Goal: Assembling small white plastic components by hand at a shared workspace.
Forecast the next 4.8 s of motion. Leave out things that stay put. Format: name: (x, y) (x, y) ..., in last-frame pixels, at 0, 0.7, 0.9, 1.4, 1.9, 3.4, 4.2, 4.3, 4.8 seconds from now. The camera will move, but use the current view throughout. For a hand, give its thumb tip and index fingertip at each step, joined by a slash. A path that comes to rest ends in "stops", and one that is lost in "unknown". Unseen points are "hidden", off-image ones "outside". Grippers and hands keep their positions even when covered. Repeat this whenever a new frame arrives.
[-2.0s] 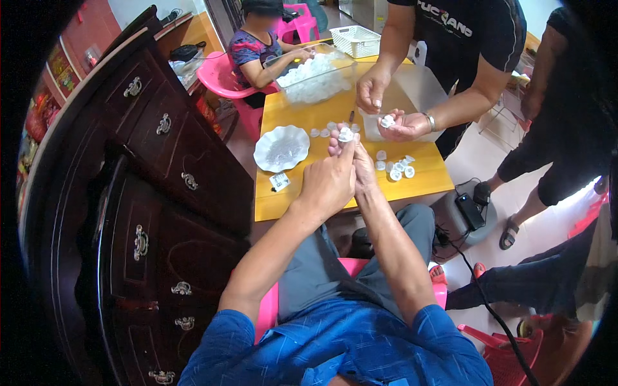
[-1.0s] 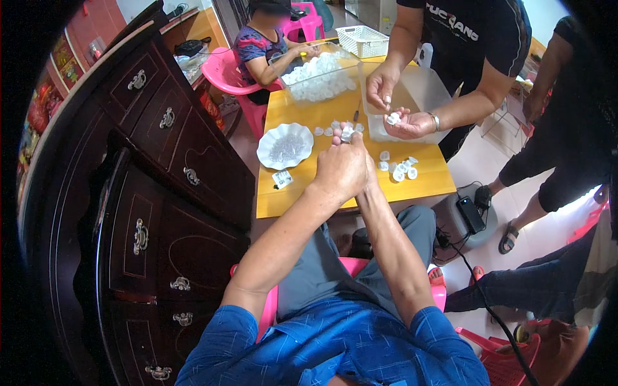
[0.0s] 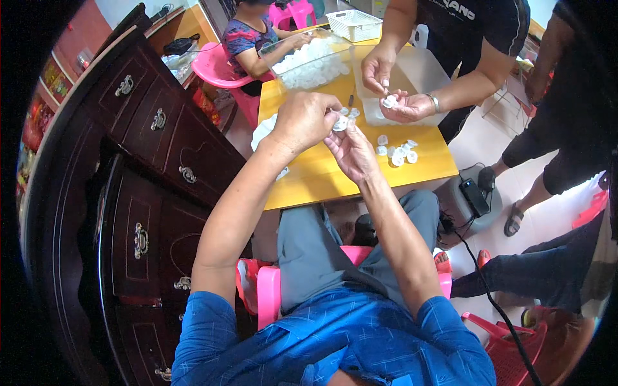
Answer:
small white plastic cap: (340, 124) (340, 127) (340, 127) (340, 124) (338, 131) (337, 139) (338, 144) (338, 144) (344, 162)
left hand: (334, 114)/(333, 107) (327, 105)/(328, 105) (317, 98)/(321, 98) (324, 142)/(326, 141) (318, 121)/(320, 117) (325, 131)/(329, 129) (327, 136)/(329, 135) (327, 135)/(329, 135) (338, 156)/(339, 155)
right hand: (354, 119)/(335, 113) (352, 123)/(334, 117) (352, 124)/(333, 118) (352, 121)/(334, 114) (352, 127)/(333, 121) (352, 136)/(333, 127) (352, 141)/(334, 131) (352, 139)/(336, 131) (354, 162)/(339, 154)

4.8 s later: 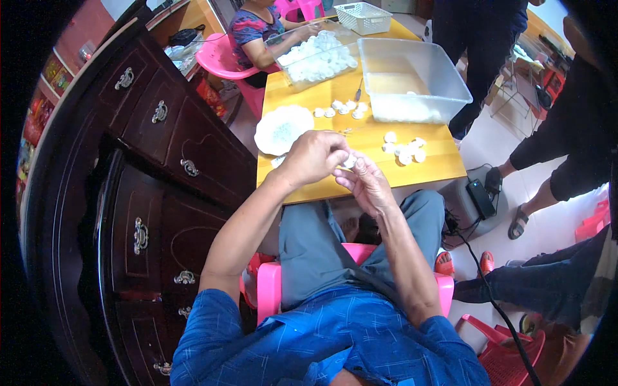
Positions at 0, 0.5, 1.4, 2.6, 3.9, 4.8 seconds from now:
small white plastic cap: (349, 160) (343, 145) (335, 120) stops
small white plastic cap: (405, 159) (405, 158) (406, 155) (372, 186) (366, 192) (366, 195)
left hand: (342, 153)/(343, 152) (324, 120)/(324, 121) (336, 147)/(332, 147) (366, 181)/(369, 177) (359, 179)/(364, 180) (364, 183)/(371, 187)
right hand: (359, 160)/(343, 151) (403, 160)/(404, 148) (408, 159)/(409, 157) (376, 187)/(371, 171) (366, 200)/(363, 182) (368, 203)/(363, 184)

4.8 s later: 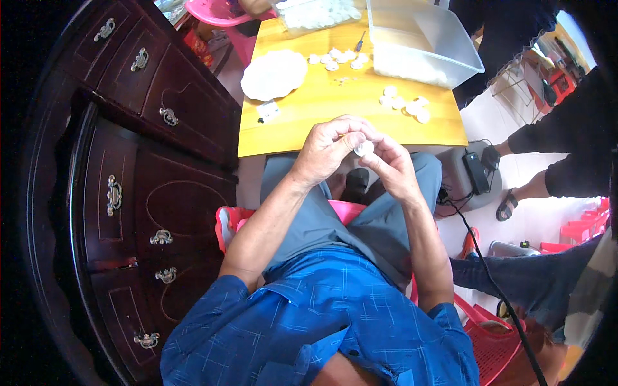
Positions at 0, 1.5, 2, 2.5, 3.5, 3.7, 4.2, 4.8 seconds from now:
small white plastic cap: (364, 148) (367, 149) (367, 149) (369, 145) (362, 117) (346, 121) (337, 109) (342, 104)
left hand: (362, 135)/(370, 140) (367, 138)/(372, 142) (367, 138)/(371, 142) (365, 137)/(373, 138) (355, 110)/(355, 116) (338, 112)/(340, 119) (332, 103)/(330, 104) (341, 101)/(340, 101)
right hand: (363, 158)/(359, 136) (366, 160)/(364, 138) (366, 160)/(364, 136) (370, 153)/(365, 142) (378, 143)/(381, 120) (474, 200)/(455, 152) unknown

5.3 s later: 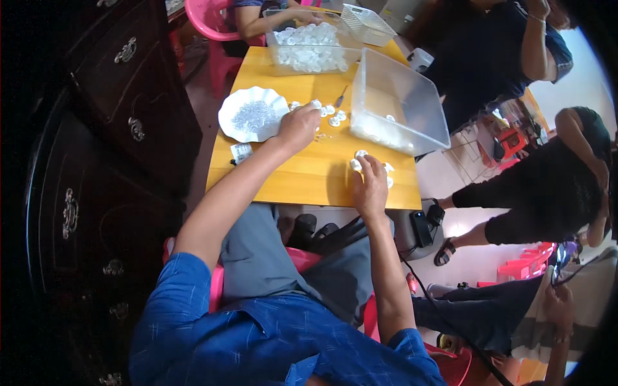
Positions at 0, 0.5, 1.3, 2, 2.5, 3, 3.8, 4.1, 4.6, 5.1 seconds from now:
small white plastic cap: (316, 104) (328, 109) stops
small white plastic cap: (355, 164) (355, 164) (355, 164) hidden hidden (355, 168) (337, 208) (337, 217) stops
left hand: (316, 122)/(316, 120) (320, 117)/(324, 112) (317, 152)/(319, 134) (305, 180)/(305, 179) (295, 178)/(293, 167) (296, 174)/(294, 173) (327, 190)/(330, 187) (331, 204)/(335, 203) stops
right hand: (359, 175)/(361, 158) (352, 175)/(352, 165) (355, 171)/(357, 161) (358, 178)/(357, 173) (355, 169)/(357, 160) (357, 168)/(360, 161) (336, 212)/(339, 195) (332, 217)/(340, 204) (326, 217)/(330, 199) (324, 218)/(331, 204)

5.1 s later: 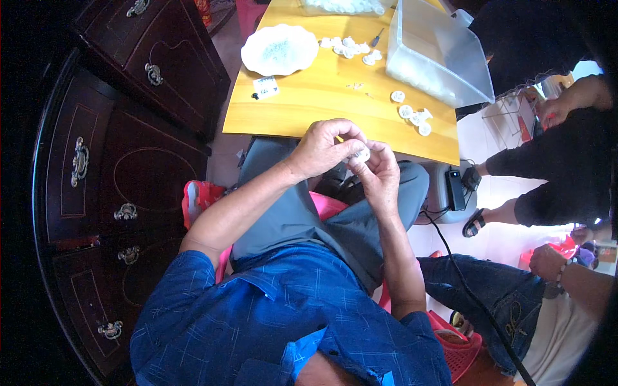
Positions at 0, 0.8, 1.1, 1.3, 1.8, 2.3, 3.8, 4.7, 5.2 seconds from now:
small white plastic cap: (361, 154) (364, 154) (366, 153) (366, 154) (366, 154) (363, 155) (362, 156) (378, 150) (371, 148)
left hand: (359, 145)/(361, 144) (359, 147)/(358, 147) (360, 148)/(358, 148) (361, 149)/(359, 148) (358, 146)/(357, 147) (360, 153)/(358, 151) (356, 145)/(357, 147) (369, 161)/(381, 140) (371, 143)/(370, 141)
right hand: (353, 159)/(361, 144) (351, 160)/(366, 147) (352, 160)/(367, 148) (353, 160)/(367, 147) (352, 159)/(367, 149) (352, 160)/(369, 150) (351, 162)/(367, 151) (364, 152)/(377, 140) (356, 150)/(372, 142)

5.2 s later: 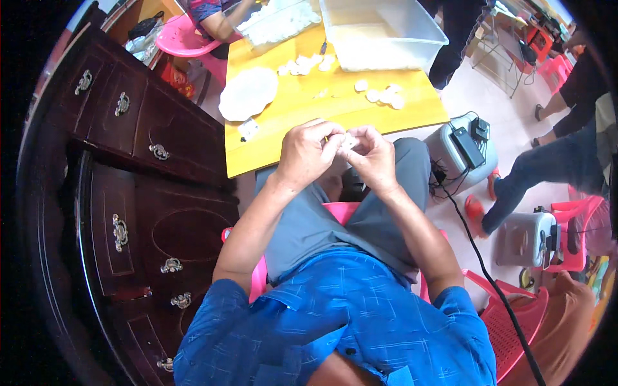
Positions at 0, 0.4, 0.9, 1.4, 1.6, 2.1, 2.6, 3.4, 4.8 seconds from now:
small white plastic cap: (346, 142) (343, 147) (318, 107) (297, 78) stops
small white plastic cap: (397, 102) (397, 102) (397, 102) (398, 103) (398, 106) (397, 119) (375, 133) (367, 132) (365, 133)
left hand: (340, 138)/(340, 136) (335, 141)/(336, 142) (294, 95)/(290, 95) (313, 100)/(311, 94) (314, 98)/(312, 96) (301, 107)/(300, 105) (335, 127)/(339, 124) (360, 123)/(363, 122) (361, 127)/(364, 127)
right hand: (336, 150)/(350, 137) (334, 157)/(348, 141) (374, 128)/(380, 114) (397, 110)/(401, 97) (396, 111)/(400, 99) (396, 119)/(400, 116) (373, 132)/(372, 127) (364, 138)/(365, 124) (367, 138)/(363, 122)

